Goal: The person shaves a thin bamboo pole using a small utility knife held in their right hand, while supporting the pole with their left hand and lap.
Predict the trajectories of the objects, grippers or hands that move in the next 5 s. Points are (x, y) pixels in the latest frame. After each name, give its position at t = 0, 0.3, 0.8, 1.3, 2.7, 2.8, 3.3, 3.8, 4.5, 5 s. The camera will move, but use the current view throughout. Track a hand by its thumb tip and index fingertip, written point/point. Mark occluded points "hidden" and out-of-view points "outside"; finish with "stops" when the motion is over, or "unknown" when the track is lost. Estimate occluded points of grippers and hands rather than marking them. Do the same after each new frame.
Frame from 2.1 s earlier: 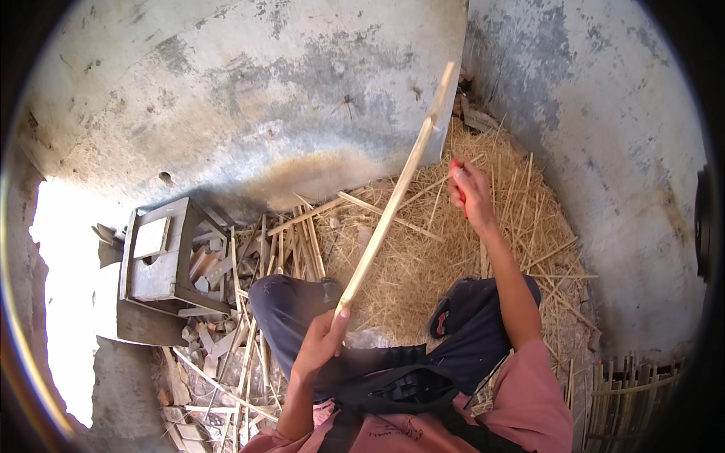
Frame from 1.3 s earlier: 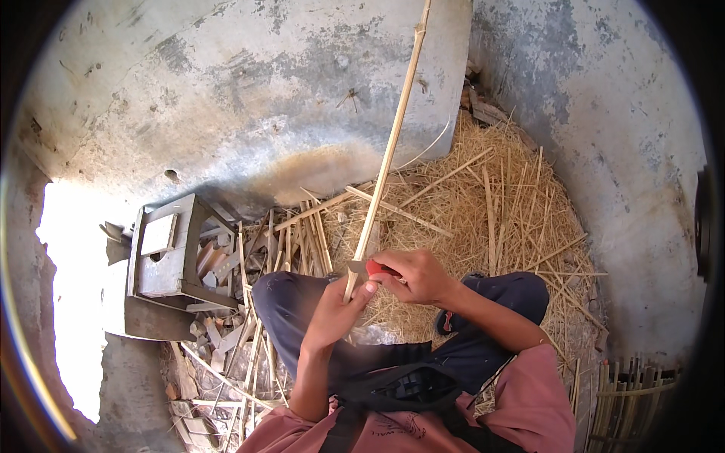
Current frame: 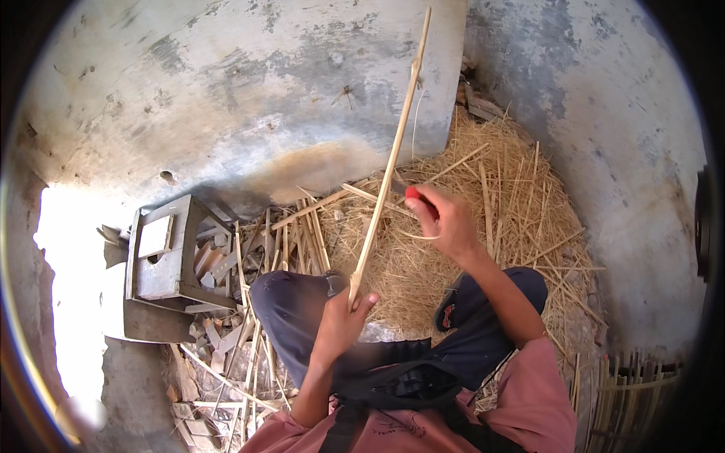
long split bamboo strip: (393, 161) (394, 164) (397, 155) (391, 149) (407, 174) (407, 175) (426, 209) (402, 190) (401, 146) (396, 147)
red utility knife: (416, 196) (419, 196) (381, 261) (376, 261) (414, 205) (415, 201) (479, 144) (453, 176) (381, 260) (385, 249)
left hand: (375, 293)/(361, 304) (372, 296)/(361, 308) (371, 283)/(370, 283) (371, 274)/(365, 272) (369, 303)/(358, 307) (369, 303)/(358, 307) (364, 334)/(355, 336) (353, 304)/(345, 316) (368, 282)/(351, 290) (373, 277)/(354, 282)
right hand: (404, 209)/(408, 198) (412, 201)/(417, 192) (375, 273)/(380, 259) (374, 270)/(375, 256) (407, 212)/(412, 201) (408, 208)/(413, 200) (474, 139)/(468, 142) (444, 179)/(445, 175) (377, 270)/(377, 252) (381, 257)/(382, 244)

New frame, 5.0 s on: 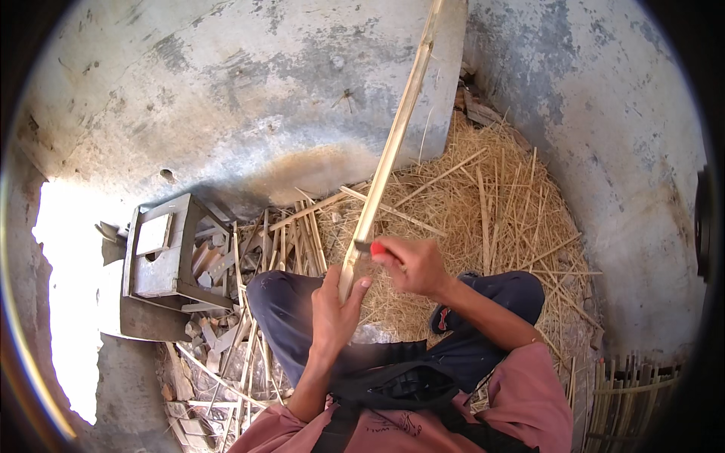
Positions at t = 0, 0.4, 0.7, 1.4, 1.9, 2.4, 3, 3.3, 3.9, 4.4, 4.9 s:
long split bamboo strip: (392, 149) (445, 180) (403, 162) (402, 154) (400, 154) (396, 163) (399, 213) (398, 213) (400, 214) (388, 203) (390, 213)
red utility knife: (381, 249) (430, 176) (437, 187) (385, 260) (386, 253) (393, 231) (447, 155) (447, 152) (454, 175) (473, 155) (475, 162)
left hand: (368, 277)/(349, 282) (371, 310)/(356, 316) (353, 295)/(343, 302) (358, 277)/(354, 294) (351, 282)/(358, 293) (345, 288)/(346, 310) (341, 335)/(337, 348) (338, 333)/(339, 351) (340, 331)/(341, 348) (332, 322)/(332, 341) (327, 322)/(326, 330)
right hand: (377, 257)/(377, 244) (425, 183)/(425, 179) (430, 188)/(431, 185) (374, 269)/(379, 254) (376, 261)/(383, 246) (384, 238)/(390, 227) (438, 154)/(439, 153) (437, 151)/(439, 150) (445, 147)/(435, 159) (446, 150)/(456, 127) (449, 150)/(448, 140)

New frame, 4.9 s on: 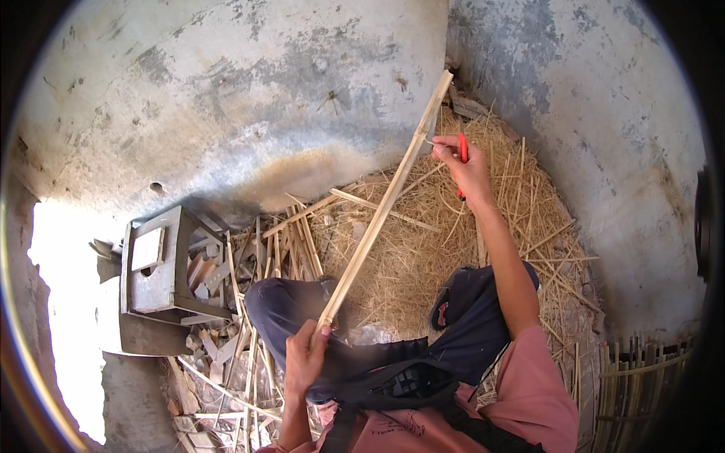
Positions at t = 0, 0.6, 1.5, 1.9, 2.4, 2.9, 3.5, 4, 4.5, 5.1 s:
long split bamboo strip: (382, 213) (383, 210) (372, 234) (374, 221) (361, 239) (360, 235) (364, 226) (368, 223) stops
red utility knife: (463, 156) (458, 159) (451, 170) (431, 192) (425, 216) (411, 247) (429, 206) (408, 214) stops
left hand: (326, 327)/(326, 334) (317, 328)/(314, 333) (324, 324)/(302, 300) (376, 239)/(372, 232) (385, 236)/(359, 211) (389, 221)/(360, 200) (368, 206)/(363, 206) (372, 211)/(367, 214) (374, 210)/(366, 221) (378, 213)/(370, 222)
right hand: (437, 147)/(435, 136) (436, 145)/(429, 155) (423, 165)/(424, 171) (407, 194)/(406, 196) (401, 217)/(388, 215) (385, 252)/(368, 242) (415, 216)/(409, 213) (403, 215)/(403, 217) (402, 216)/(404, 215) (400, 215)/(405, 210)

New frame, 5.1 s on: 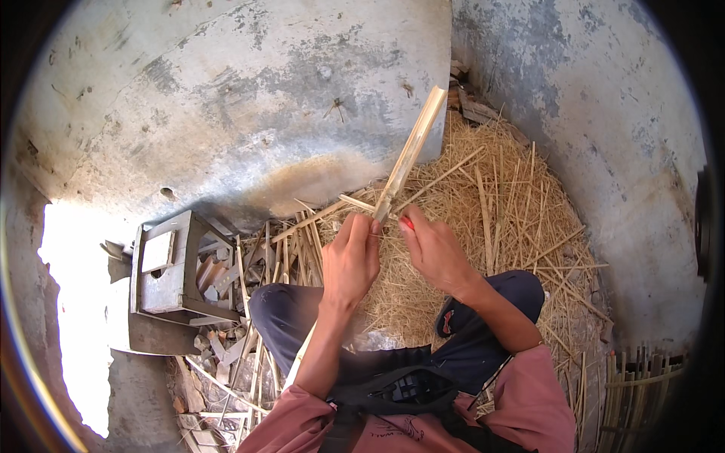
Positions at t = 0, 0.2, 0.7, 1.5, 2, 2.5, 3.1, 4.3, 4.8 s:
long split bamboo strip: (369, 232) (369, 232) (368, 232) (365, 232) (351, 237) (348, 233) (359, 239) (370, 240) (362, 256)
red utility knife: (407, 223) (405, 222) (404, 221) (403, 216) (448, 195) (460, 180) (430, 211) (436, 222) (416, 231)
left hand: (377, 223)/(369, 232) (376, 225)/(370, 231) (373, 227)/(370, 229) (369, 219)/(360, 228) (370, 222)/(348, 208) (362, 223)/(353, 210) (377, 231)/(364, 212) (381, 247)/(363, 229) (375, 257)/(360, 242)
right hand: (400, 225)/(405, 220) (399, 225)/(402, 221) (397, 223)/(396, 216) (393, 219)/(390, 219) (423, 200)/(427, 203) (443, 179)/(451, 158) (413, 215)/(421, 194) (417, 227)/(425, 215) (405, 235)/(408, 227)

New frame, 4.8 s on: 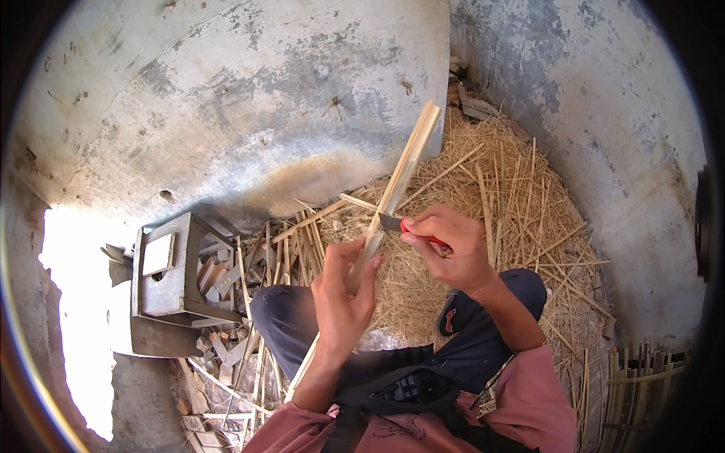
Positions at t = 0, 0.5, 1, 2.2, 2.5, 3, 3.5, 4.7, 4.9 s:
long split bamboo strip: (362, 258) (354, 269) (350, 269) (354, 277) (355, 276) (355, 276) (353, 276) (332, 294) (338, 294)
red utility knife: (417, 232) (407, 234) (400, 233) (392, 253) (390, 253) (389, 251) (387, 244) (442, 173) (418, 211)
left hand: (376, 259)/(361, 244) (368, 264)/(353, 251) (361, 266)/(348, 253) (356, 279)/(353, 274) (354, 280)/(352, 276) (354, 280)/(353, 276) (353, 279)/(352, 276) (340, 295)/(330, 288) (346, 291)/(335, 284)
right hand: (406, 237)/(409, 229) (396, 242)/(396, 234) (391, 241)/(390, 234) (378, 266)/(386, 248) (374, 264)/(384, 250) (374, 261)/(387, 251) (376, 254)/(387, 244) (433, 183)/(437, 169) (406, 216)/(411, 198)

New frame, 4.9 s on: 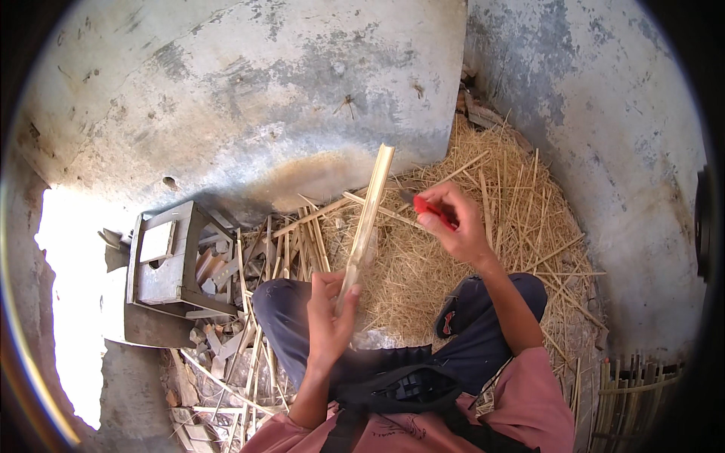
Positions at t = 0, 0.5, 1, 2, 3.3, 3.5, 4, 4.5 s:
long split bamboo strip: (346, 289) (368, 288) (401, 307) (330, 272) (359, 276) (359, 275) (357, 280) (355, 291)
red utility knife: (429, 210) (421, 216) (406, 220) (451, 212) (397, 246) (395, 245) (398, 238) (414, 210)
left hand: (354, 286)/(343, 278) (380, 282)/(368, 272) (413, 308)/(405, 292) (337, 274)/(324, 264) (370, 279)/(370, 272) (368, 278)/(365, 275) (367, 280)/(362, 278) (366, 291)/(359, 288)
right hand: (418, 214)/(423, 197) (410, 220)/(416, 207) (403, 229)/(408, 220) (449, 218)/(455, 211) (390, 258)/(389, 237) (390, 255)/(389, 235) (393, 249)/(394, 230) (410, 215)/(412, 199)

